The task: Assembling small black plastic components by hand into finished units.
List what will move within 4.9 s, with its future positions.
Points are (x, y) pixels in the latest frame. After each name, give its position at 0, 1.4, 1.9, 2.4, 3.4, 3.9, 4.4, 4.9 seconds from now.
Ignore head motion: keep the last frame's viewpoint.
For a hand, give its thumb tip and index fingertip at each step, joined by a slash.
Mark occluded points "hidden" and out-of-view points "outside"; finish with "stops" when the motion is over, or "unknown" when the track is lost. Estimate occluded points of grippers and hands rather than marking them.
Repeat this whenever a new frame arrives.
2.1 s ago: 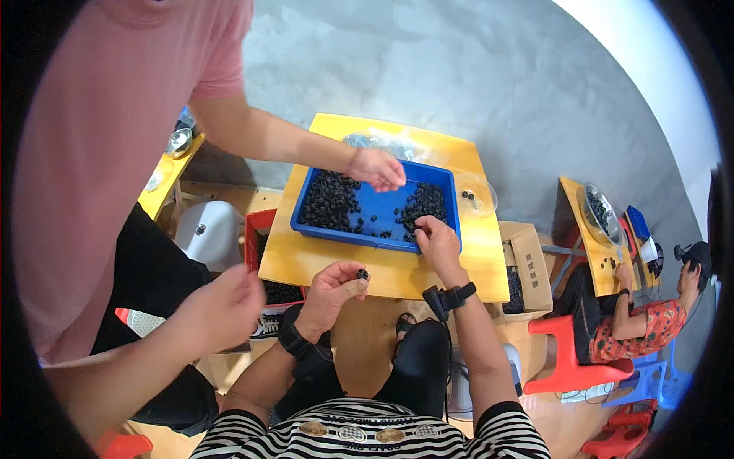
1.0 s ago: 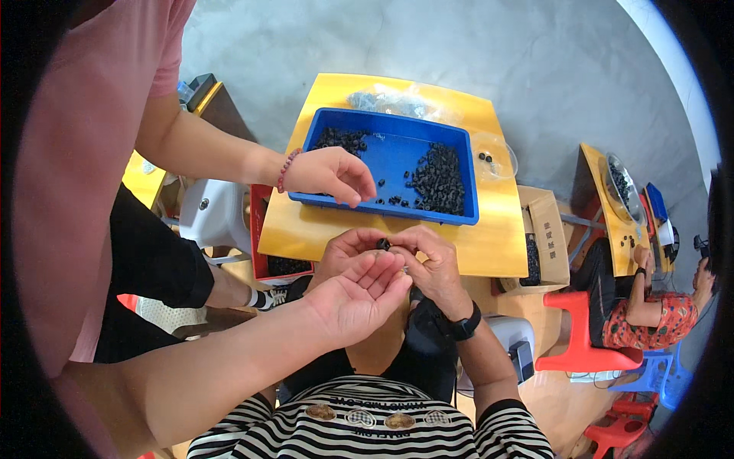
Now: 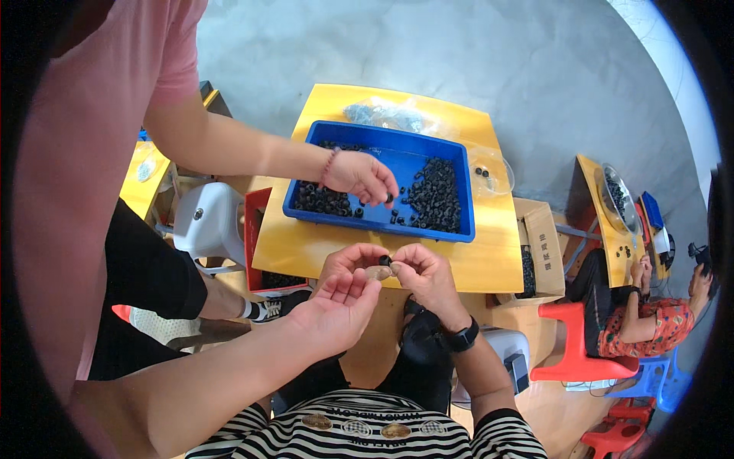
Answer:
black plastic cap: (384, 260) hidden hidden hidden (436, 234) hidden hidden hidden
left hand: (343, 275)/(355, 266) (377, 259)/(381, 243) (377, 234)/(384, 228) (376, 236)/(380, 229) (337, 221)/(348, 218) (352, 257)/(342, 246) (338, 270)/(332, 259) (348, 266)/(359, 257)
right hand: (392, 263)/(393, 262) (390, 266)/(392, 264) (401, 249)/(405, 249) (431, 208)/(432, 205) (441, 242)/(436, 227) (433, 231)/(429, 222) (423, 210)/(424, 198) (376, 205)/(382, 184)

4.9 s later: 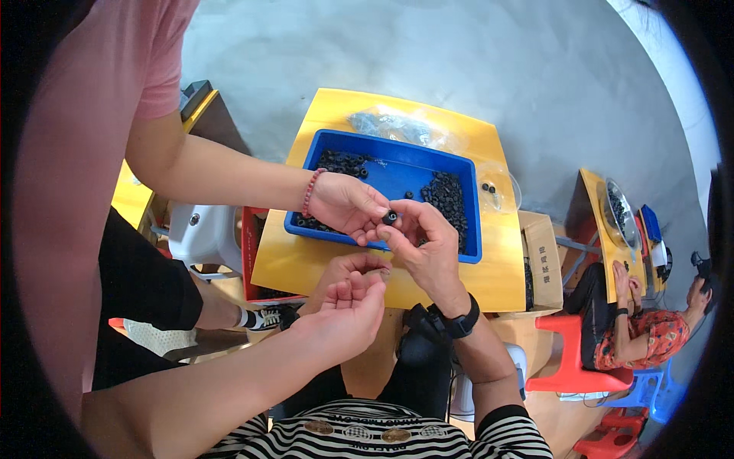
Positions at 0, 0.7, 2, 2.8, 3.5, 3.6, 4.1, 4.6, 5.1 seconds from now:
black plastic cap with metal insert: (390, 217) (407, 227) (398, 278) (388, 266) (371, 263) (370, 262) (372, 262) (370, 261) (374, 255)
small black plastic plug: hidden hidden hidden hidden hidden hidden hidden (424, 208) (415, 220)
left hand: (353, 287)/(364, 278) (352, 287)/(357, 276) (312, 270)/(337, 265) (375, 268)/(380, 258) (361, 266)/(364, 256) (361, 264)/(365, 255) (360, 262)/(367, 256) (360, 262)/(366, 254) (362, 258)/(367, 247)
right hand: (386, 230)/(394, 208) (404, 238)/(407, 219) (397, 287)/(398, 269) (388, 278)/(392, 258) (383, 273)/(382, 255) (406, 249)/(407, 235) (416, 208)/(421, 206) (418, 209)/(417, 202) (416, 230)/(418, 212)

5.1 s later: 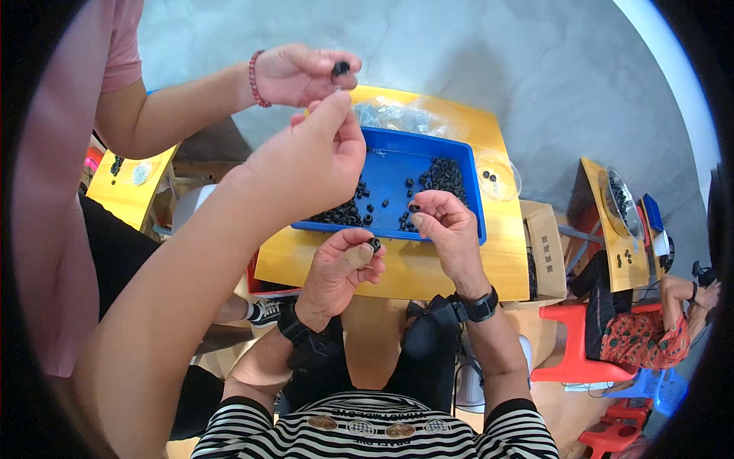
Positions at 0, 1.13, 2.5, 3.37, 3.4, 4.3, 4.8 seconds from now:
black plastic cap with metal insert: (374, 243) (383, 236) (407, 238) (386, 236) (386, 236) (385, 236) hidden
small black plastic plug: (414, 208) (403, 239) (429, 231) hidden hidden hidden hidden
left hand: (361, 247)/(367, 236) (348, 227)/(357, 224) (384, 239)/(395, 232) (418, 270)/(424, 259) (417, 270)/(424, 259) (407, 212)/(417, 197) (393, 226)/(390, 224)
right hand: (416, 217)/(417, 199) (405, 247)/(407, 231) (427, 238)/(430, 223) (428, 237)/(430, 224) (427, 238)/(429, 224) (423, 234)/(423, 221) (431, 235)/(436, 220)

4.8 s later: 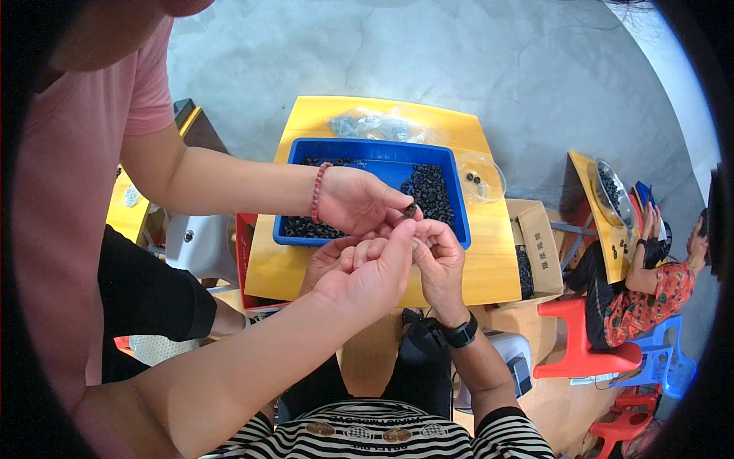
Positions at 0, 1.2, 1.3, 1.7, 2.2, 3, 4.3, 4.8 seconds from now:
black plastic cap with metal insert: hidden (366, 253) (367, 253) (368, 258) (376, 257) (380, 258) (368, 269) (363, 266)
small black plastic plug: hidden (426, 273) (425, 270) (395, 262) (401, 256) hidden hidden hidden
left hand: (368, 234)/(365, 232) (370, 256)/(370, 271) (365, 258)/(364, 267) (361, 258)/(365, 250) (371, 260)/(381, 258) (368, 258)/(373, 253) (359, 272)/(367, 260) (355, 273)/(362, 260)
right hand: (409, 240)/(413, 225) (450, 279)/(418, 270) (451, 282)/(421, 269) (409, 277)/(395, 258) (419, 268)/(407, 251) (423, 263)/(410, 263) (407, 275)/(398, 273) (394, 267)/(384, 266)

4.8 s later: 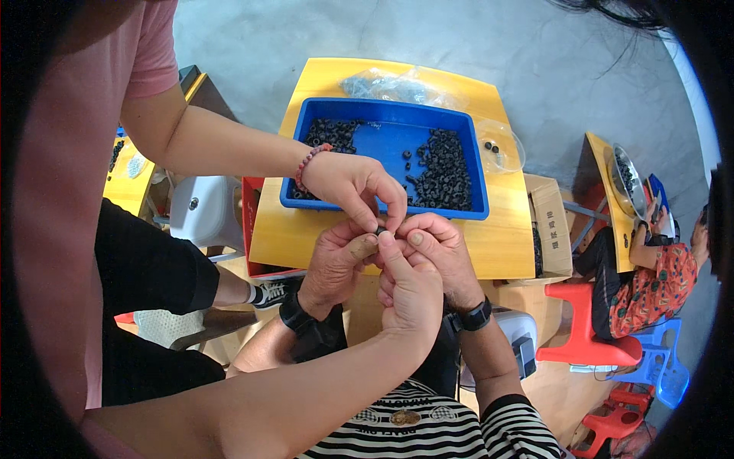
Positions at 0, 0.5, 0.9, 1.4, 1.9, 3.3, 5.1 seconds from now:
black plastic cap with metal insert: (381, 231) (386, 228) (391, 226) (393, 239) (393, 236) (415, 246) (497, 151)
left hand: (372, 238)/(380, 224) (386, 239)/(385, 227) (389, 244)/(383, 234) (390, 256)/(386, 245) (377, 251)/(379, 236) (359, 242)/(373, 231) (444, 300)/(433, 225)
right hand: (413, 233)/(402, 232) (416, 233)/(413, 225) (421, 234)/(417, 230) (410, 244)/(409, 239) (411, 246)/(413, 243) (414, 258)/(412, 226) (506, 153)/(511, 149)

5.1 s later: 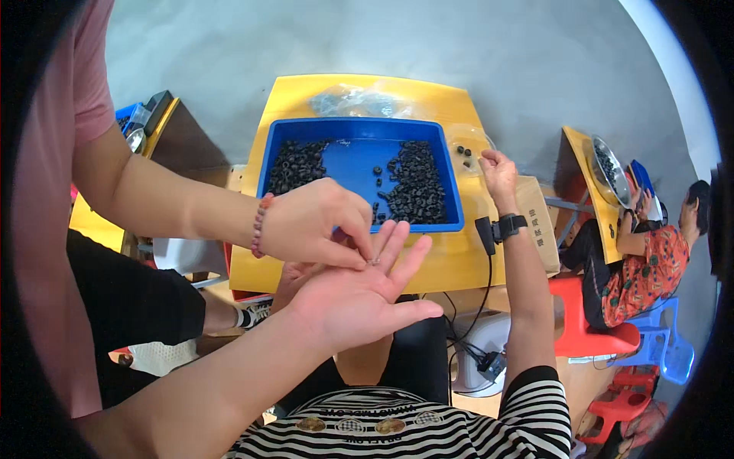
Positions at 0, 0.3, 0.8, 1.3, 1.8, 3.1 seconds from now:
left hand: (419, 318)/(403, 244) (325, 246)/(393, 223) (332, 260)/(370, 228) (337, 227)/(348, 222) (318, 251)/(325, 248) (333, 263)/(345, 264)
right hand: (480, 158)/(484, 154) (466, 156)/(467, 152) (485, 151)/(486, 148) (436, 169)/(436, 163) (362, 209)/(349, 193) (358, 247)/(347, 227)

